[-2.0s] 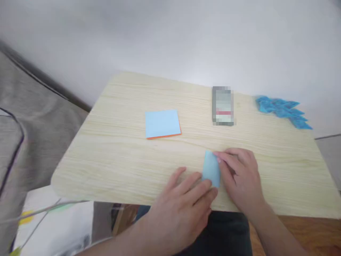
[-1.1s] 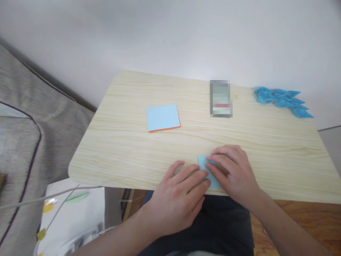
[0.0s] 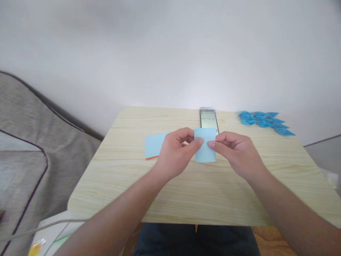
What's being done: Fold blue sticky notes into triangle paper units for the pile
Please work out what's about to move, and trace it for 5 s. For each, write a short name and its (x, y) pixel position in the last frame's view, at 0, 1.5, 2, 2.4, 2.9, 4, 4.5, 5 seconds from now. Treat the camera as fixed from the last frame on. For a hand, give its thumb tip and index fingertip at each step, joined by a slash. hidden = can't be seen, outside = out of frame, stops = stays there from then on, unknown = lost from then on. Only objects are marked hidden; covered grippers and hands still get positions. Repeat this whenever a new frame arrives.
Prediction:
left hand: (205, 140)/(201, 143) (205, 144)/(205, 148) (207, 147)/(206, 151) (204, 146)/(203, 145) (202, 144)/(202, 144) (201, 142)/(202, 142) (202, 143)/(204, 141) (204, 146)/(200, 154)

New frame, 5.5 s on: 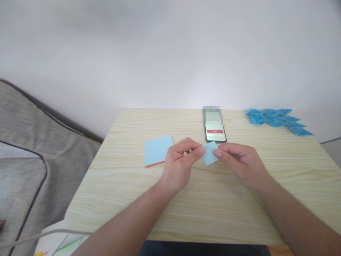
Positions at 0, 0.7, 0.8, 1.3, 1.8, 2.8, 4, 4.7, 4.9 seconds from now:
light blue sticky note: (210, 153) (209, 146) (211, 146) (220, 155) (223, 160) (212, 154) (224, 178) (216, 192) (215, 192)
left hand: (207, 147)/(207, 157) (204, 144)/(205, 152) (206, 146)/(206, 153) (209, 153)/(212, 145) (219, 162)/(218, 150) (205, 153)/(205, 142) (212, 187)/(224, 187) (208, 213)/(216, 205) (208, 216)/(217, 209)
right hand: (216, 155)/(214, 159) (217, 150)/(213, 154) (219, 147)/(216, 153) (222, 145)/(224, 152) (219, 148)/(220, 154) (216, 155)/(214, 139) (225, 177)/(220, 163) (233, 210)/(226, 209) (232, 208)/(227, 204)

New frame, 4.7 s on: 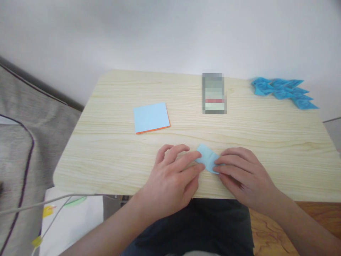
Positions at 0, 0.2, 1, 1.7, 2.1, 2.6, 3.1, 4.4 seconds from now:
right hand: (222, 174)/(215, 172) (222, 172)/(217, 168) (214, 162)/(217, 162) (214, 161)/(218, 161) (214, 161)/(218, 161) (213, 161)/(218, 159) (219, 161)/(220, 157) (216, 171)/(215, 159)

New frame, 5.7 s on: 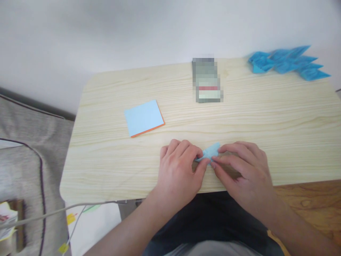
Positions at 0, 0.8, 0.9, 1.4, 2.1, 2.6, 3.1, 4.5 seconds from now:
light blue sticky note: (210, 153) (210, 154) (210, 154) (211, 154) (208, 155) (207, 160) (207, 162) (210, 116)
left hand: (207, 159)/(200, 161) (205, 160)/(207, 157) (205, 160)/(207, 157) (205, 161)/(208, 158) (193, 158)/(200, 146) (203, 171)/(213, 144) (209, 166)/(206, 159) (208, 125)/(208, 117)
right hand: (217, 163)/(216, 161) (218, 163)/(211, 155) (219, 164)/(211, 155) (215, 164)/(211, 155) (218, 164)/(212, 155) (221, 163)/(213, 137) (234, 157)/(233, 145) (212, 110)/(207, 107)

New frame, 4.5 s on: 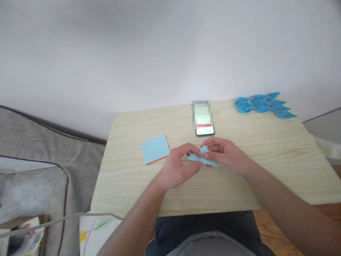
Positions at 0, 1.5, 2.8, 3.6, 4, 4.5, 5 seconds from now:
light blue sticky note: (204, 157) (207, 172) (206, 172) (201, 174) (200, 175) (201, 176) (204, 175)
left hand: (202, 163)/(202, 157) (203, 179)/(204, 177) (198, 176)/(197, 175) (193, 179)/(197, 176) (192, 180)/(195, 176) (192, 179)/(194, 174) (190, 182)/(193, 178)
right hand: (204, 155)/(202, 148) (214, 180)/(211, 177) (214, 174)/(216, 173) (207, 175)/(205, 173) (202, 176)/(204, 174) (199, 174)/(205, 173) (197, 174)/(205, 172)

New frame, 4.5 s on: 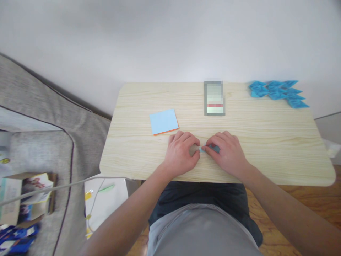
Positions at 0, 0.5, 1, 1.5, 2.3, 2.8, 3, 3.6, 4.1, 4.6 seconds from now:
light blue sticky note: (206, 149) (208, 149) (211, 148) (211, 148) (212, 147) (212, 148) (212, 148) (219, 150) (228, 148) (239, 159)
left hand: (197, 151)/(199, 147) (194, 154)/(198, 150) (202, 148)/(206, 148) (201, 149)/(211, 148) (201, 150)/(209, 152) (201, 153)/(208, 154) (203, 152)/(209, 152) (210, 150)/(219, 146) (223, 151)/(226, 146) (240, 161)/(245, 159)
right hand: (204, 148)/(209, 148) (203, 147)/(209, 147) (207, 151)/(210, 145) (220, 150)/(218, 148) (219, 148)/(219, 147) (213, 152)/(219, 148) (214, 152)/(218, 146) (222, 154)/(223, 149) (229, 151)/(229, 152) (236, 158)/(235, 157)

